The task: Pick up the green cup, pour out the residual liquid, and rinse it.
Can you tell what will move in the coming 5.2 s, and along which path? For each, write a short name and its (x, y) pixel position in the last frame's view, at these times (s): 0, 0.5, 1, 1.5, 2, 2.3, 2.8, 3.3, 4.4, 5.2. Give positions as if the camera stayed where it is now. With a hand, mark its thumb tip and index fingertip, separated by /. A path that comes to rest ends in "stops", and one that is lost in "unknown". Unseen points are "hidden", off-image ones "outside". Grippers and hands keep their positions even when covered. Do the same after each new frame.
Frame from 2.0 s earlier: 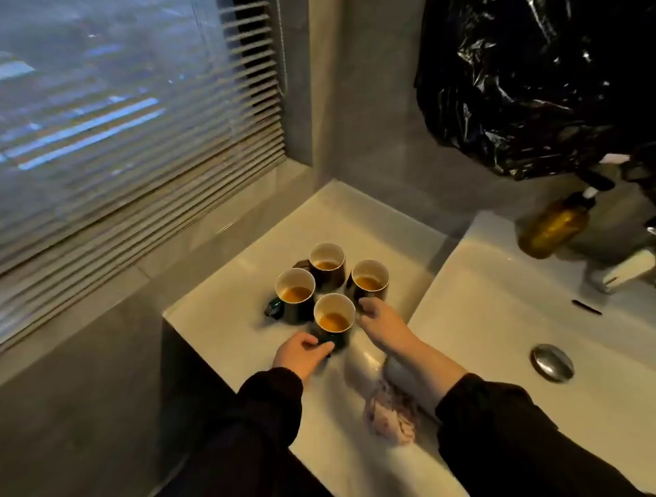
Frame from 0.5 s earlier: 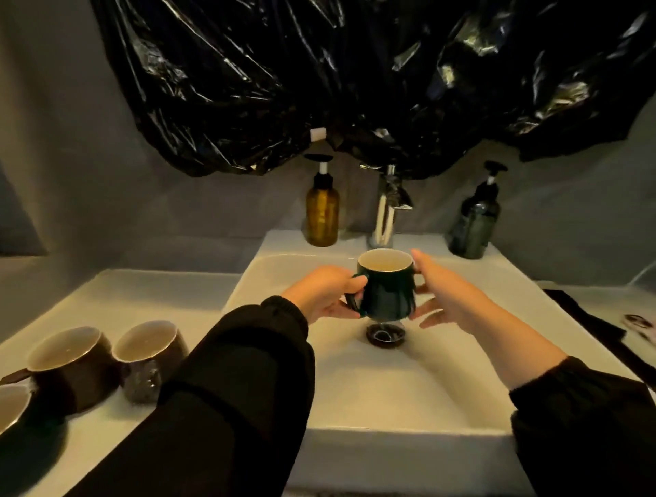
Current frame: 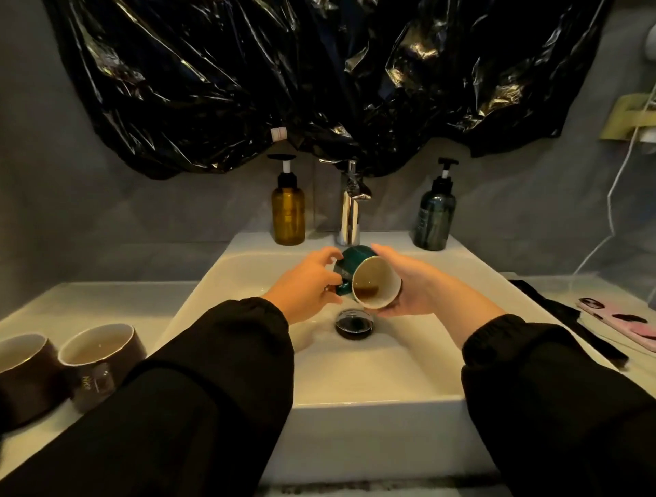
dark green cup: (367, 277) (362, 256) (361, 246) (364, 274) (344, 242) (333, 234) (331, 234) (335, 240) (344, 252) (359, 248)
left hand: (341, 297)/(343, 287) (337, 278)/(343, 262) (308, 278)/(315, 270) (338, 293)/(339, 292) (316, 226)/(325, 237) (303, 217)/(311, 226) (300, 218)/(310, 226) (305, 222)/(314, 229) (316, 231)/(326, 237) (324, 244)/(329, 247)
right hand: (369, 249)/(368, 276) (359, 249)/(371, 243) (361, 255)/(376, 222) (381, 239)/(366, 268) (388, 180)/(385, 193) (338, 164)/(339, 141) (328, 158)/(329, 156) (337, 150)/(334, 148) (335, 158)/(342, 141) (354, 235)/(367, 245)

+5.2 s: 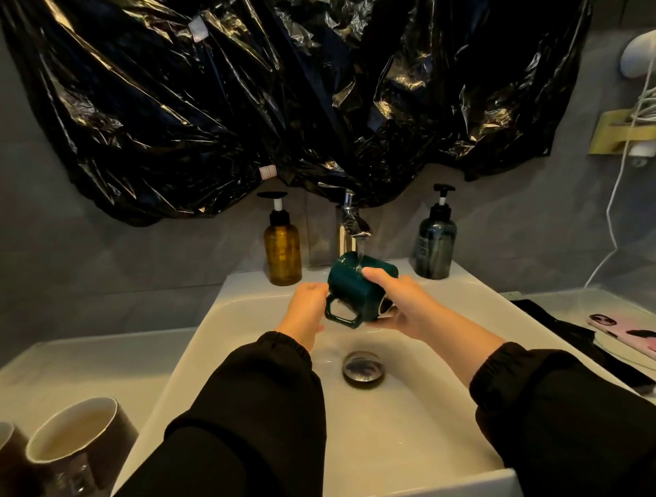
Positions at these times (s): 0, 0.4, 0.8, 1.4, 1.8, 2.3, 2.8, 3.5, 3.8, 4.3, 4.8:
dark green cup: (362, 286) (349, 290) (346, 290) (370, 290) (365, 294) (358, 292) (376, 295) (371, 298) (360, 290) (379, 289) (355, 291)
left hand: (323, 284)/(330, 287) (325, 285)/(327, 283) (322, 294)/(332, 293) (345, 288)/(347, 288) (342, 289)/(345, 290) (332, 294)/(342, 295) (342, 278)/(348, 273) (340, 280)/(351, 289) (321, 287)/(334, 293) (337, 273)/(348, 289) (317, 292)/(332, 300)
right hand: (356, 273)/(369, 281) (338, 292)/(366, 253) (333, 295)/(364, 253) (373, 271)/(374, 283) (370, 267)/(374, 296) (350, 296)/(359, 275) (369, 286)/(386, 288) (348, 294)/(378, 267) (346, 294)/(373, 259) (374, 269)/(369, 282) (349, 282)/(361, 277)

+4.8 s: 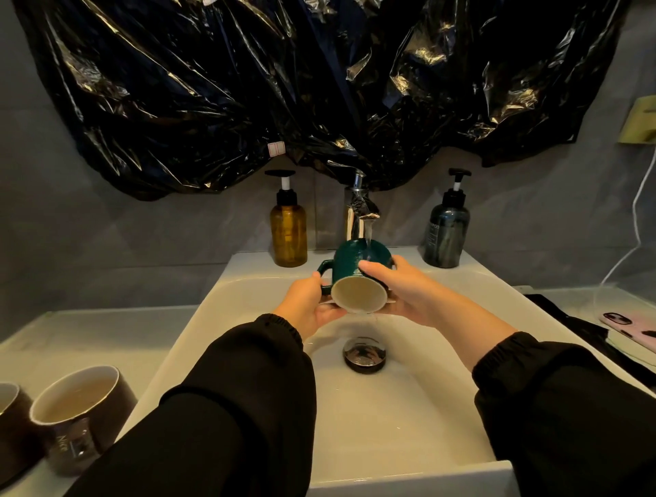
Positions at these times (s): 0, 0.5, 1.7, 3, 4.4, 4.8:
dark green cup: (361, 276) (351, 267) (354, 266) (364, 271) (378, 273) (395, 271)
left hand: (321, 275)/(337, 283) (334, 283)/(341, 285) (333, 258)/(346, 268) (349, 293)/(356, 309) (333, 302)/(336, 288) (360, 297)/(361, 282)
right hand: (354, 265)/(367, 261) (348, 283)/(366, 239) (341, 271)/(376, 229) (380, 266)/(375, 265) (378, 274)/(384, 250) (393, 273)/(393, 249)

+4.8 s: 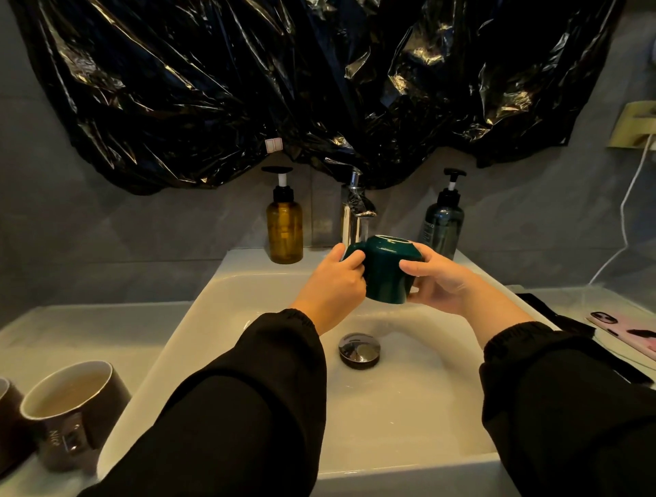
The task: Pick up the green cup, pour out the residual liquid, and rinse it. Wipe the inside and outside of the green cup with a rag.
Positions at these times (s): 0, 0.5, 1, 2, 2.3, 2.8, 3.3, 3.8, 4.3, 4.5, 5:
dark green cup: (391, 268) (354, 273) (380, 272) (369, 269) (344, 264) (321, 259) (302, 293) (201, 321) (174, 332) (208, 331) (348, 293)
pink patterned rag: hidden hidden hidden hidden hidden hidden outside outside outside outside (382, 269)
chrome faucet lever: (344, 166) (344, 166) (344, 166) (344, 166) (344, 166) (333, 177) (338, 176) stops
left hand: (355, 294)/(356, 279) (309, 302)/(311, 288) (356, 286)/(352, 283) (354, 273)/(359, 290) (337, 276)/(329, 278) (301, 279)/(301, 271) (287, 304)/(279, 310) (164, 281)/(157, 317) (114, 305)/(122, 341) (162, 285)/(162, 322) (323, 252)/(326, 270)
right hand: (389, 271)/(388, 247) (353, 279)/(365, 246) (400, 231)/(376, 263) (412, 232)/(408, 246) (352, 190)/(348, 181) (320, 201)/(331, 221) (323, 241)/(326, 242) (209, 435)/(209, 429) outside outside (366, 252)/(374, 245)

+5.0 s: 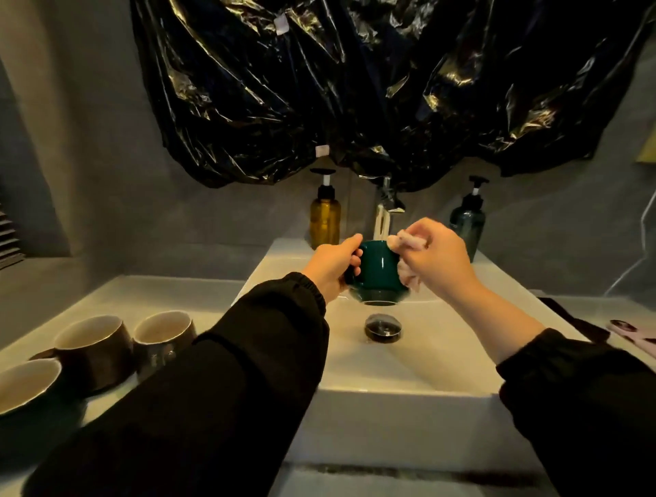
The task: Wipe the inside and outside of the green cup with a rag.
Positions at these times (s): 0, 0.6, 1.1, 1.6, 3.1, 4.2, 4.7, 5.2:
dark green cup: (378, 272) (375, 275) (383, 275) (383, 271) (360, 235) (361, 242) (357, 240) (360, 232)
pink patterned rag: (407, 256) (381, 256) (392, 250) (388, 246) (376, 268) (385, 265) (365, 261) (400, 266)
left hand: (360, 238)/(361, 251) (357, 249)/(365, 254) (363, 248)/(372, 255) (361, 243)/(370, 248) (329, 245)/(330, 238) (328, 248)/(333, 242) (327, 248)/(330, 244) (326, 241)/(329, 237)
right hand: (395, 240)/(402, 235) (380, 262)/(375, 256) (389, 252)/(385, 248) (385, 250)/(384, 239) (377, 275)/(374, 268) (377, 264)/(377, 259) (361, 256)/(360, 247) (398, 246)/(392, 245)

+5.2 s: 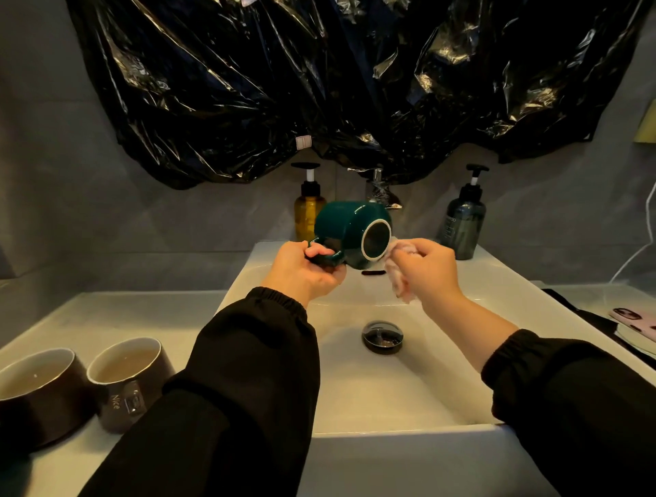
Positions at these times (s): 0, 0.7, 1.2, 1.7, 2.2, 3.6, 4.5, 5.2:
dark green cup: (353, 234) (378, 259) (382, 256) (385, 255) (380, 241) (381, 265) (384, 259) (375, 260)
pink patterned rag: (399, 268) (406, 228) (411, 223) (412, 219) (416, 217) (406, 253) (402, 262) (402, 266)
left hand: (314, 246)/(318, 242) (340, 241)/(351, 249) (336, 240)/(348, 247) (333, 239)/(342, 250) (325, 233)/(331, 248) (365, 269)/(365, 283) (370, 267)/(373, 277) (359, 266)/(359, 282)
right hand: (396, 247)/(390, 246) (399, 227)/(386, 228) (411, 222)/(396, 230) (414, 215)/(394, 227) (408, 213)/(393, 224) (408, 242)/(404, 247) (391, 261)/(381, 253) (402, 263)/(389, 256)

